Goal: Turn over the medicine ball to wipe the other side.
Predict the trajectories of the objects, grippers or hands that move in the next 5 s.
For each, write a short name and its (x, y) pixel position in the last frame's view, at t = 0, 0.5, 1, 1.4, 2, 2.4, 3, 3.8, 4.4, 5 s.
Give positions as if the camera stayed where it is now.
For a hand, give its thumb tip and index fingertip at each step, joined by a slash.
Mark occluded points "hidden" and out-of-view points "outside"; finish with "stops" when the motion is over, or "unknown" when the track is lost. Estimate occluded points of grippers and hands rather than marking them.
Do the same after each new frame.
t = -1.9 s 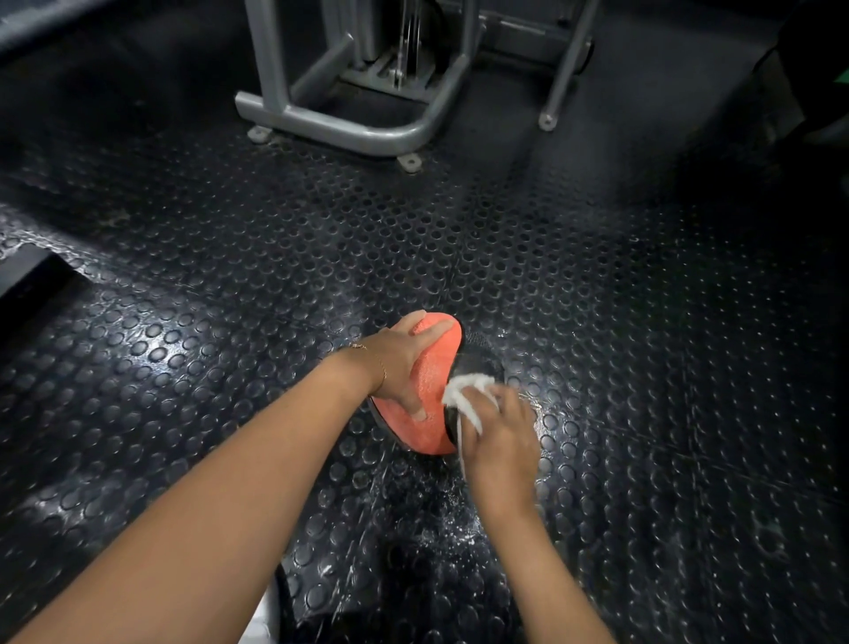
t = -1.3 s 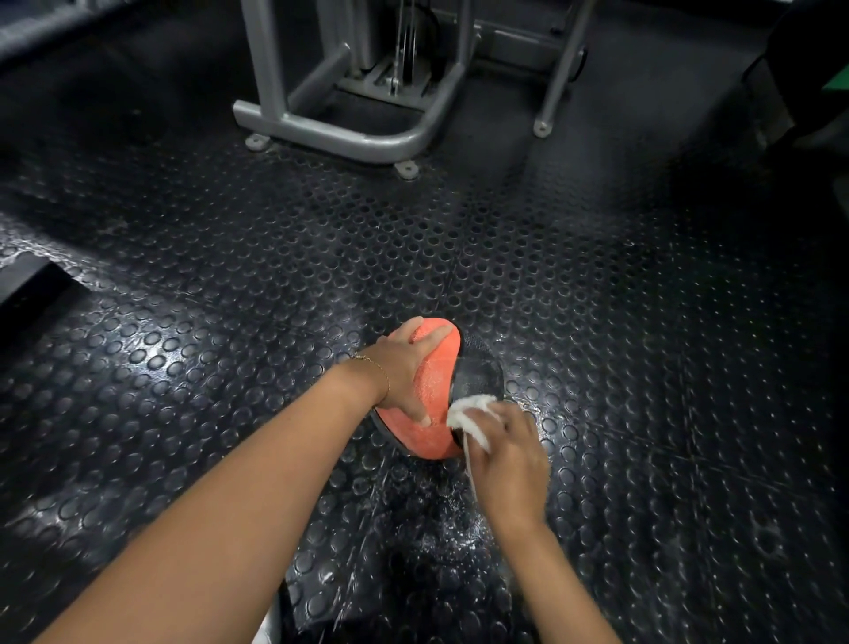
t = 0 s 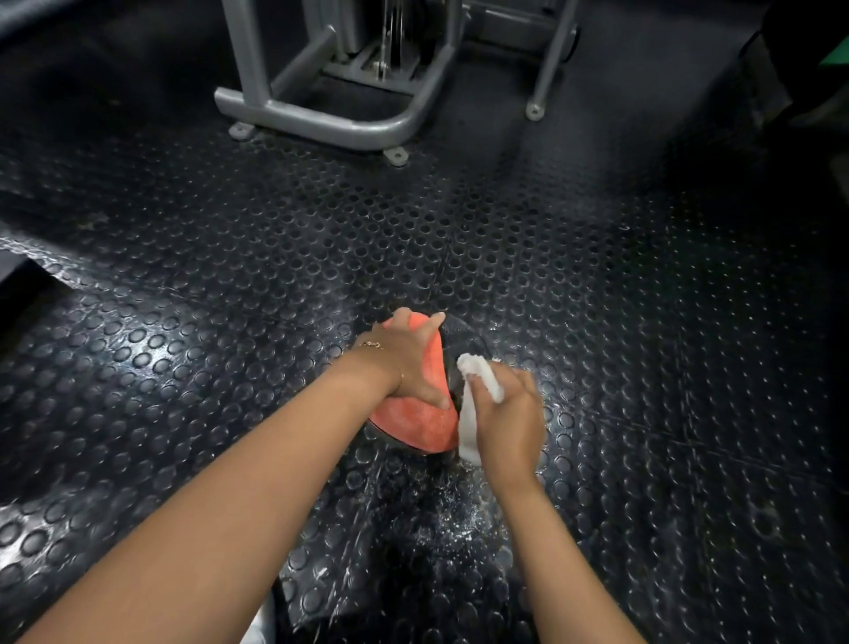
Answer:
orange and black medicine ball: (423, 382) (423, 411) (419, 418) (418, 417) (417, 419) (416, 418) (420, 422) (415, 425) (408, 433) (418, 444)
white cleaning cloth: (474, 394) (490, 416) (469, 437) (476, 434) (472, 396) (461, 409) (492, 414) (460, 427) (447, 436) (463, 448)
left hand: (444, 408)/(442, 309) (442, 448)/(427, 329) (437, 464)/(419, 337) (436, 466)/(419, 339) (437, 465)/(422, 341) (434, 463)/(419, 339) (434, 476)/(420, 349) (411, 421)/(417, 357) (387, 376)/(387, 353) (410, 389)/(417, 366)
right hand: (477, 373)/(481, 364) (490, 386)/(489, 383) (477, 402)/(476, 393) (485, 405)/(487, 397) (491, 362)/(498, 373) (464, 412)/(470, 375) (496, 405)/(503, 381) (468, 447)/(474, 410) (447, 436)/(437, 405) (459, 395)/(460, 385)

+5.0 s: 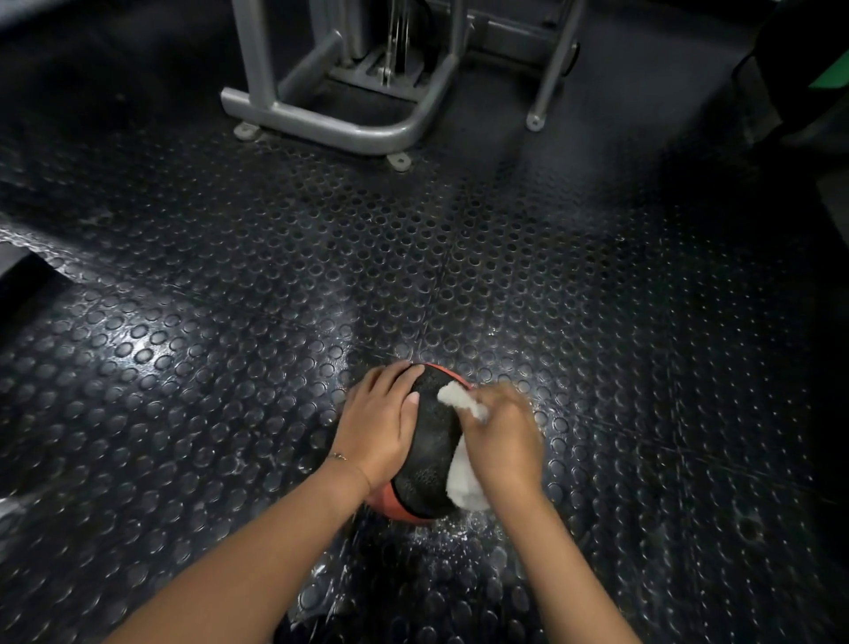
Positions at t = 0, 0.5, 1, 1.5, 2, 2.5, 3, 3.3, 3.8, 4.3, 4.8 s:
orange and black medicine ball: (419, 444) (408, 441) (415, 448) (417, 453) (415, 469) (404, 461) (393, 468) (393, 466) (384, 453) (396, 440) (383, 444)
white cleaning cloth: (463, 449) (458, 463) (459, 455) (479, 428) (476, 466) (475, 466) (460, 489) (447, 470) (440, 471) (445, 442) (451, 449)
left hand: (414, 390)/(419, 368) (395, 363)/(383, 336) (408, 376)/(415, 362) (416, 389)/(426, 371) (405, 420)/(420, 399) (389, 377)/(370, 358) (391, 380)/(406, 376) (407, 381)/(386, 367) (377, 363)/(380, 384) (396, 386)/(399, 368) (385, 390)/(396, 378)
right hand: (460, 397)/(461, 388) (451, 466)/(453, 436) (454, 428)/(456, 415) (466, 379)/(474, 375) (454, 410)/(452, 405) (472, 454)/(463, 431) (459, 455)/(447, 431) (451, 460)/(440, 432) (438, 440)/(425, 414) (444, 392)/(441, 378) (442, 399)/(440, 384)

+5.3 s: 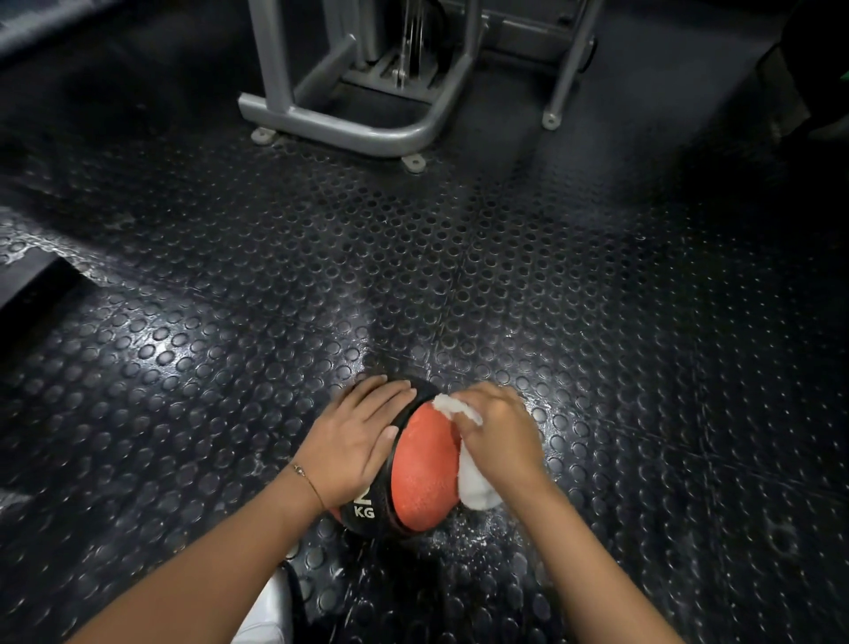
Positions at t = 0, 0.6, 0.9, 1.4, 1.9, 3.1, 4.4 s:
orange and black medicine ball: (394, 455) (397, 443) (409, 437) (414, 412) (397, 407) (371, 412) (379, 424)
white cleaning cloth: (470, 454) (463, 448) (461, 425) (449, 416) (450, 432) (419, 450) (443, 436)
left hand: (399, 413)/(412, 386) (398, 384)/(404, 367) (409, 378)/(413, 353) (418, 332)/(421, 331) (397, 331)/(400, 311) (358, 347)/(359, 342) (380, 368)/(385, 353)
right hand: (458, 403)/(452, 381) (463, 422)/(447, 395) (463, 401)/(451, 381) (449, 401)/(441, 381) (451, 406)/(451, 384) (414, 422)/(413, 408) (454, 387)/(450, 380)

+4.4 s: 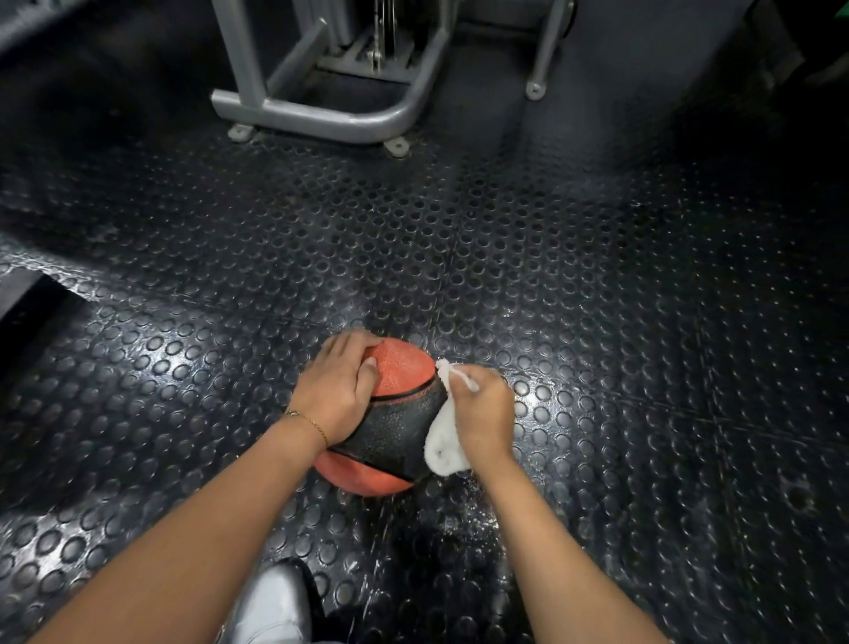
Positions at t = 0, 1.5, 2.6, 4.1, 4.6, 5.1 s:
orange and black medicine ball: (378, 416) (381, 426) (376, 422) (363, 425) (455, 420) (461, 415)
white cleaning cloth: (446, 422) (445, 432) (415, 420) (451, 441) (536, 451) (521, 418)
left hand: (374, 358)/(380, 344) (375, 368)/(380, 339) (370, 353)/(381, 332) (356, 333)/(345, 340) (431, 326)/(429, 336) (416, 347)/(416, 342)
right hand: (452, 372)/(448, 365) (440, 373)/(434, 369) (410, 418)/(424, 383) (455, 434)/(454, 419) (543, 423)/(532, 419) (521, 408)/(530, 373)

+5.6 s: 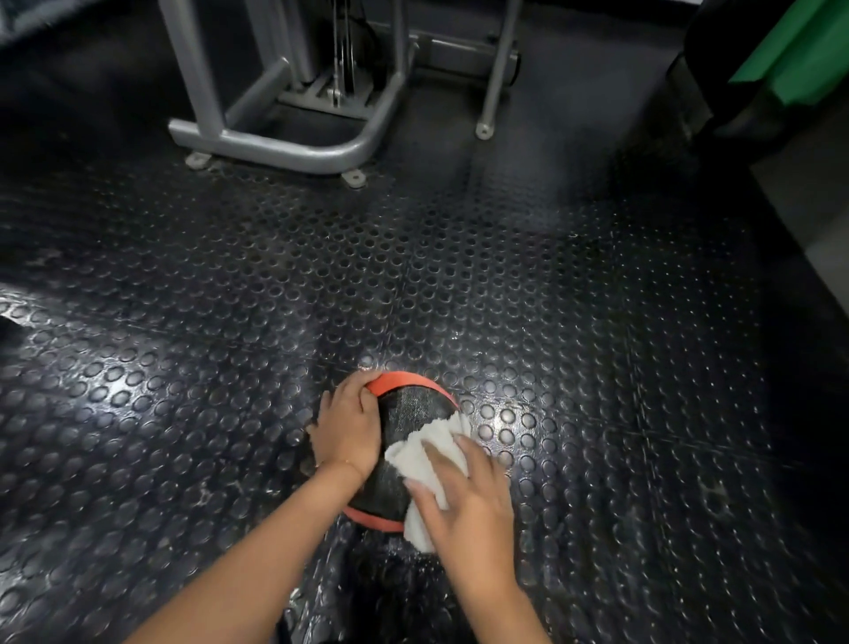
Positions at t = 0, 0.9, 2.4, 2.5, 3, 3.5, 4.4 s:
white cleaning cloth: (428, 467) (446, 449) (443, 404) (441, 413) (448, 449) (471, 433) (449, 419)
left hand: (359, 384)/(378, 369) (377, 373)/(392, 362) (401, 368)/(418, 363) (395, 370)/(416, 368) (403, 365)/(424, 364) (402, 361)/(416, 365) (354, 363)/(369, 360)
right hand: (416, 476)/(419, 447) (451, 427)/(447, 404) (436, 389)/(427, 375) (436, 401)/(424, 383) (453, 443)/(444, 415) (473, 415)/(467, 404) (445, 406)/(441, 388)

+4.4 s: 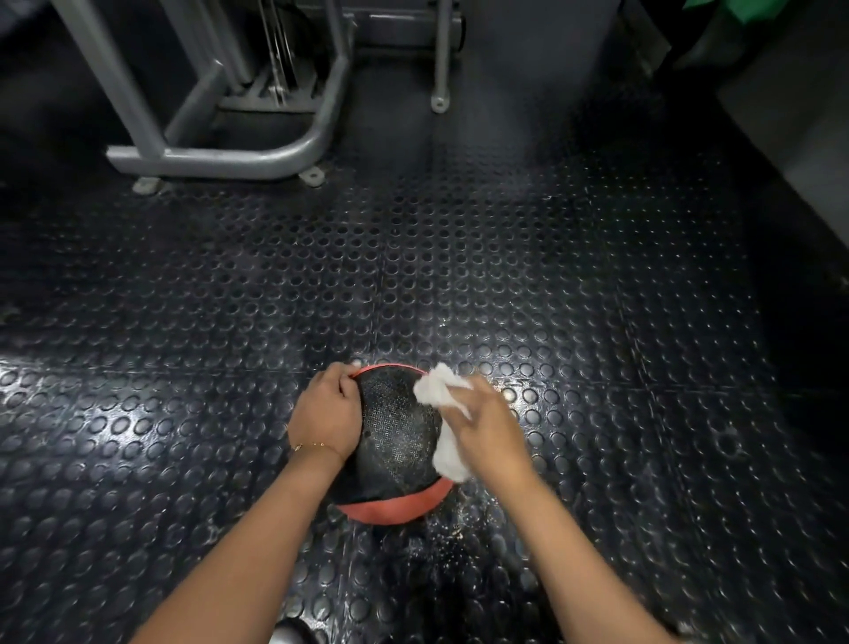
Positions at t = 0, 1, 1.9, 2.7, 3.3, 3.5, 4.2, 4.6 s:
orange and black medicine ball: (390, 442) (413, 440) (425, 453) (437, 455) (429, 470) (419, 467) (407, 441) (408, 434)
white cleaning cloth: (446, 413) (463, 432) (470, 422) (463, 430) (463, 405) (451, 462) (447, 394) (440, 408)
left hand: (338, 373)/(355, 366) (365, 361)/(357, 371) (390, 387)/(397, 367) (413, 393)/(416, 368) (400, 421)/(409, 401) (389, 415)/(400, 393) (372, 370)/(385, 351) (369, 363)/(377, 348)
right hand: (439, 401)/(432, 382) (471, 434)/(467, 404) (475, 423)/(468, 396) (467, 420)/(468, 393) (456, 375)/(451, 364) (454, 473)/(431, 434) (447, 378)/(450, 350) (443, 411)/(436, 382)

